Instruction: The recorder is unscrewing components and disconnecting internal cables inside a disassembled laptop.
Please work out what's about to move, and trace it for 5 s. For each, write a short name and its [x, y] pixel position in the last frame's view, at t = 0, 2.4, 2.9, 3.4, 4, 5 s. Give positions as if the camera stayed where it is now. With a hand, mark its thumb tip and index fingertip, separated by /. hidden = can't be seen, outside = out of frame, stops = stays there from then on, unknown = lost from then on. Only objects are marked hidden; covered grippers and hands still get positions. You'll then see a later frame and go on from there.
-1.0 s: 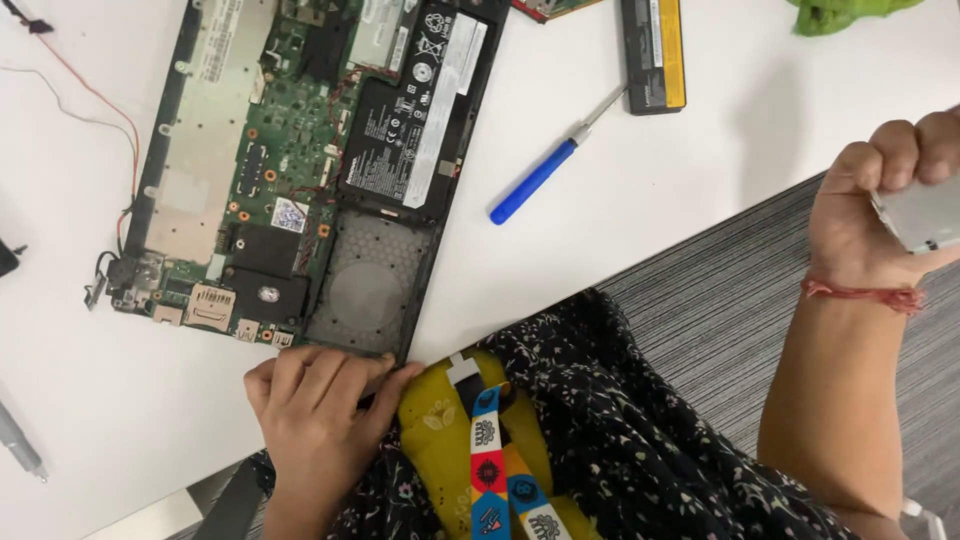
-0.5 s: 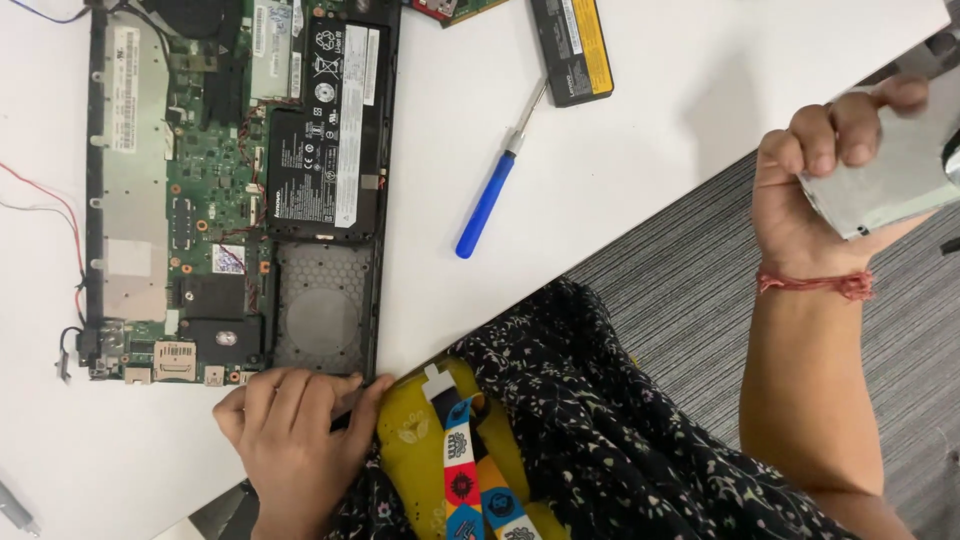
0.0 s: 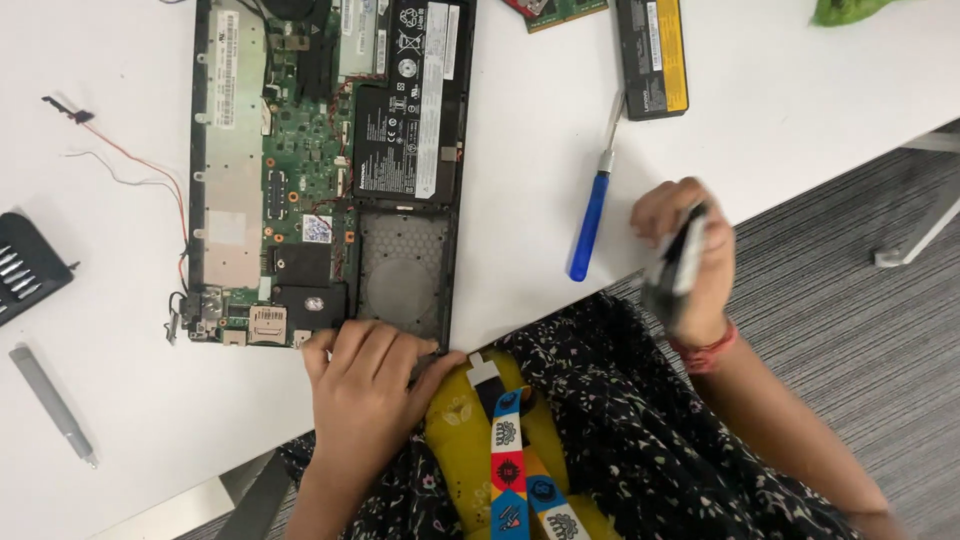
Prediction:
SanDisk SSD in caddy: [678, 264] hidden hidden hidden [526, 273] [548, 260]
gray precision screwdriver: [53, 402] outside [113, 325] [140, 299] stops
open laptop chassis with motherboard: [327, 158] [310, 177] stops
black screwdriver bit tray: [24, 267] [24, 267] [24, 267] [24, 267] outside hidden
left hand: [457, 356]/[421, 353] [73, 439]/[7, 436] [130, 370]/[106, 364] [102, 378]/outside [112, 311]/[15, 271] outside

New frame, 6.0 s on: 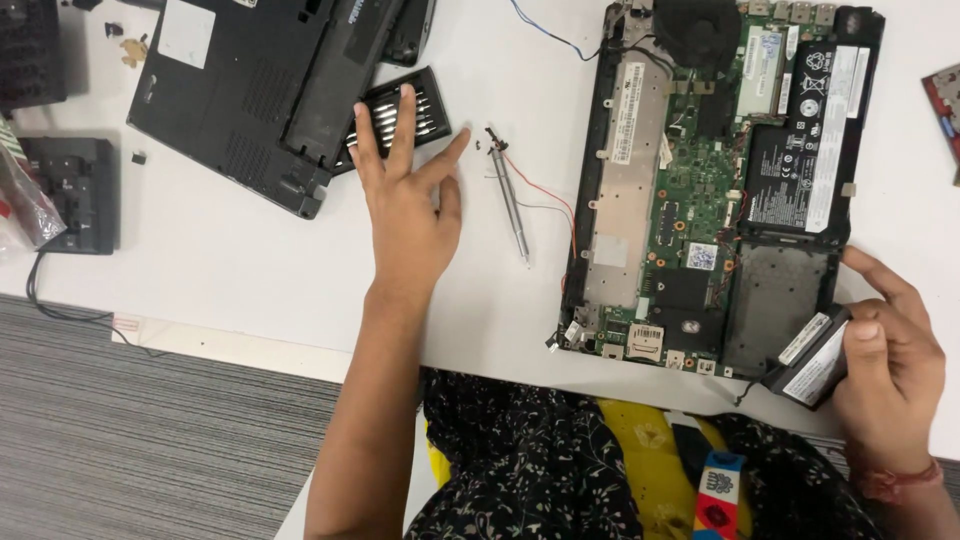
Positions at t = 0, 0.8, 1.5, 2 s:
SanDisk SSD in caddy: [813, 357] [824, 336] [917, 303] [826, 313]
open laptop chassis with motherboard: [720, 187] [720, 187] [676, 197] [668, 204]
small black cable with white tag: [571, 333] [571, 333] [571, 333] [528, 292]
left hand: [446, 176]/[472, 141] [462, 204]/[474, 158] [575, 331]/[566, 274] [519, 308]/[518, 280]
right hand: [857, 313]/[830, 327] [868, 300]/[831, 307] [932, 343]/[903, 326] [857, 338]/[828, 298]

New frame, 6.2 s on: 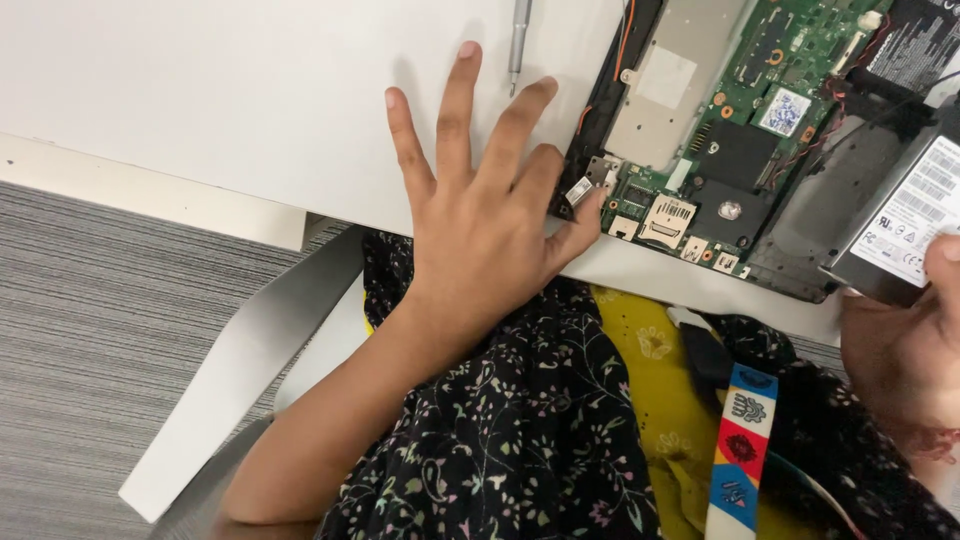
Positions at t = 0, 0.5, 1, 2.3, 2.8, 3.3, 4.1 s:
small black cable with white tag: [579, 191] [586, 156] [582, 157] [592, 168] [609, 203] [610, 206] [597, 184]
left hand: [591, 189]/[536, 182] [574, 165]/[539, 174] [556, 144]/[550, 142] [572, 159]/[557, 146] [574, 181]/[567, 177] [604, 221]/[561, 206] [574, 191]/[569, 191]

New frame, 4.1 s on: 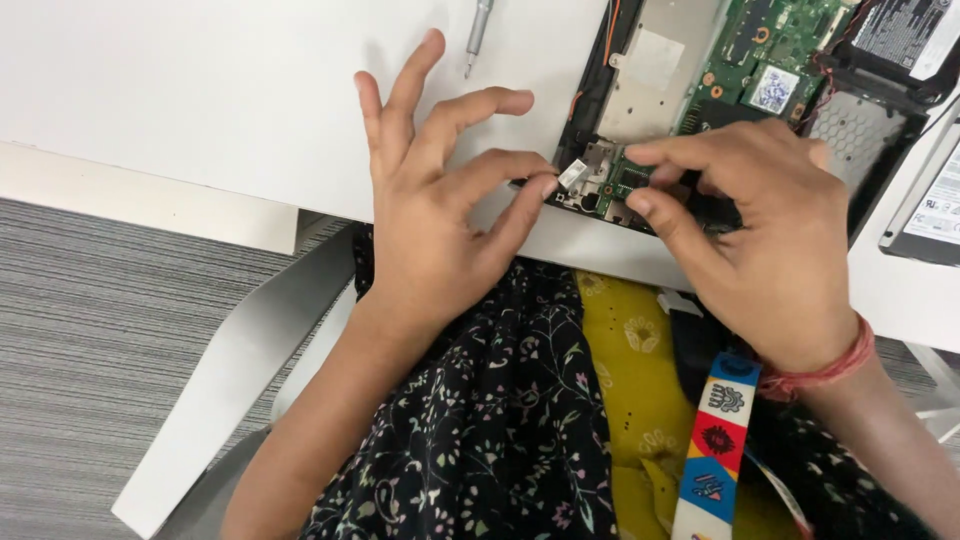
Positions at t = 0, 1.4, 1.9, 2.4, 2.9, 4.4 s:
small black cable with white tag: [571, 174] [570, 141] [603, 182] [612, 223] [606, 210] hidden
left hand: [548, 182]/[542, 182] [537, 149]/[533, 147] [583, 172]/[559, 149] [596, 237]/[606, 181] [594, 225]/[616, 168] [647, 201]/[613, 179]
right hand: [631, 199]/[642, 158] [652, 190]/[622, 151] [651, 199]/[641, 158] [636, 271]/[657, 204] [669, 215]/[653, 182] [653, 277]/[711, 190]

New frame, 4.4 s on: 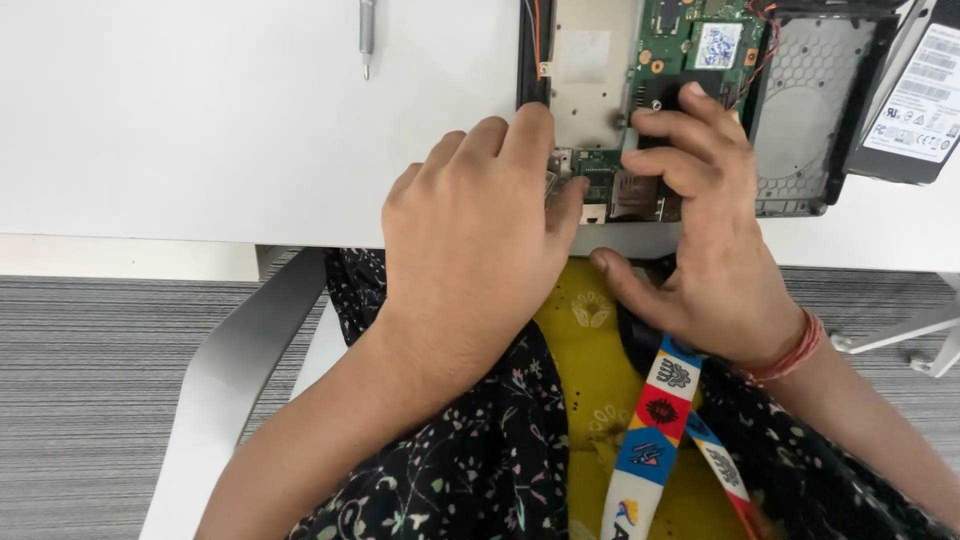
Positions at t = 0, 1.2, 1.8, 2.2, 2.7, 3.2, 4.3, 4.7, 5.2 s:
blue-handled screwdriver: hidden hidden hidden hidden outside hidden [645, 174] [652, 177] [653, 178]
left hand: [569, 180]/[528, 162] [541, 155]/[510, 152] [527, 190]/[505, 157] [532, 199]/[525, 146] [528, 204]/[523, 156] [537, 211]/[529, 159] [521, 207]/[521, 155] [517, 203]/[518, 153] [497, 206]/[518, 150]
right hand: [600, 252]/[633, 158] [578, 225]/[583, 141] [585, 224]/[581, 147] [860, 154]/[865, 134] outside unknown

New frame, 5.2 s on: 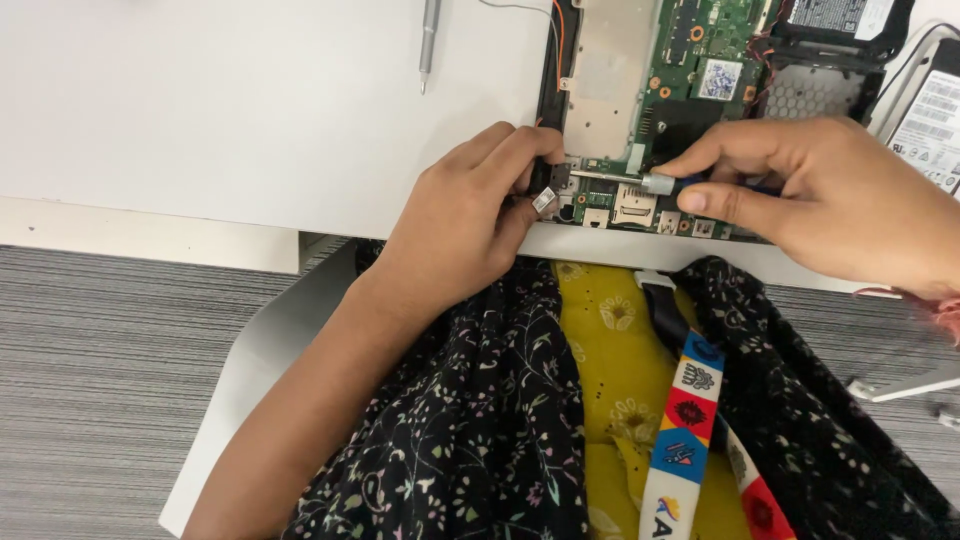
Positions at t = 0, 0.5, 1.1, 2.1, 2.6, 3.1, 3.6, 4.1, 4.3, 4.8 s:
blue-handled screwdriver: [678, 186] [687, 198] [684, 209] [751, 236] [770, 237] [759, 246] [754, 246] [752, 246] stops
small black cable with white tag: [543, 199] [547, 205] [538, 201] [564, 177] [553, 165] [562, 161] [565, 191] [510, 190] [521, 199] [538, 203]
left hand: [530, 204]/[555, 151] [529, 206]/[559, 149] [542, 212]/[551, 164] [534, 217]/[553, 166] [537, 187]/[527, 147] [531, 203]/[517, 142] [517, 210]/[576, 158] [514, 207]/[528, 170] [529, 215]/[537, 173] [531, 219]/[548, 171]
right hand: [689, 211]/[670, 184] [693, 225]/[672, 187] [688, 239]/[684, 196] [744, 264]/[744, 219] [757, 268]/[761, 222] [754, 276]/[758, 227] [748, 278]/[752, 227] [749, 281]/[750, 230] [748, 281]/[749, 228] [738, 279]/[740, 230]

